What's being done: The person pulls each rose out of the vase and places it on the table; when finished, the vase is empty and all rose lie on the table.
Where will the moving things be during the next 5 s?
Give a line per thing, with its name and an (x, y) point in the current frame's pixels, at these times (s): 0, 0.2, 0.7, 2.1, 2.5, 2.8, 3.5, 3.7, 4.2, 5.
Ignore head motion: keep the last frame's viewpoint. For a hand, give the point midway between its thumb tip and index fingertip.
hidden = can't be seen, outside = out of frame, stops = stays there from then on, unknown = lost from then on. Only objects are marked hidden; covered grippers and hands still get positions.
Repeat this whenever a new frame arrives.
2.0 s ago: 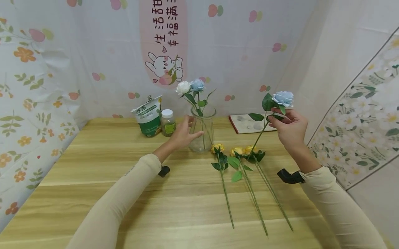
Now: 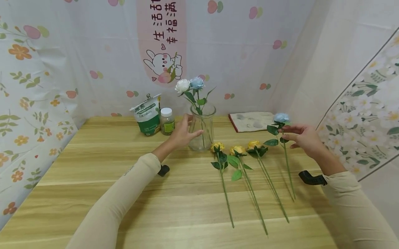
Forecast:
blue rose: (284, 144) (283, 147) (285, 154) (275, 151) stops
blue rose: (199, 102) (199, 102) (199, 102) (199, 102) (199, 102) (199, 102) (199, 102) (199, 103) (204, 106) (213, 106)
right hand: (284, 132) (283, 136) (285, 142) (273, 135) (249, 120) (232, 110) (201, 94) (198, 97) (203, 97) (215, 99)

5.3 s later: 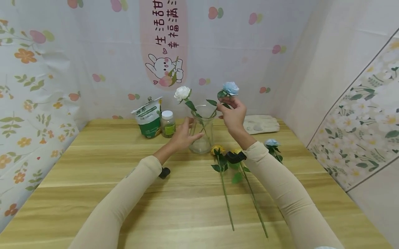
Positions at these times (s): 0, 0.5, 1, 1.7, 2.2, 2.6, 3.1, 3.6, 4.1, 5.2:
blue rose: (218, 107) (221, 105) (233, 98) (261, 90) (289, 93) (292, 106) (294, 123) (296, 135) (297, 144) (293, 156)
right hand: (221, 101) (225, 97) (239, 90) (275, 81) (300, 84) (303, 94) (300, 111) (297, 127) (298, 135) (296, 147)

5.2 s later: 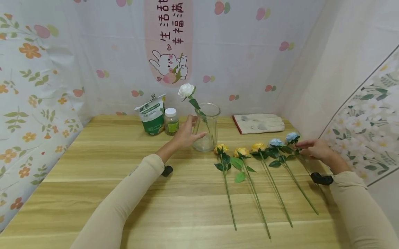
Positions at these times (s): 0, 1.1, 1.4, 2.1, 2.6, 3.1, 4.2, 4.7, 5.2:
blue rose: (300, 159) (298, 159) (309, 163) stops
right hand: (300, 148) (300, 150) (301, 147) (284, 131) (265, 120) (243, 108) (204, 110) (201, 114) (200, 116)

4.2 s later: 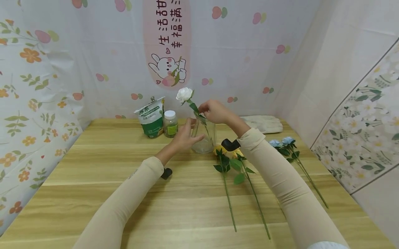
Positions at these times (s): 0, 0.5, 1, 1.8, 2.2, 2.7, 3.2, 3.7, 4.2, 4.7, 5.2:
white rose: (197, 112) (198, 115) (198, 116) (211, 105) (223, 103) (233, 99) (243, 91) (263, 81) (261, 87) (239, 117) (221, 149)
right hand: (202, 112) (200, 116) (199, 118) (211, 106) (221, 103) (231, 98) (242, 89) (263, 78) (261, 86) (243, 118) (226, 148)

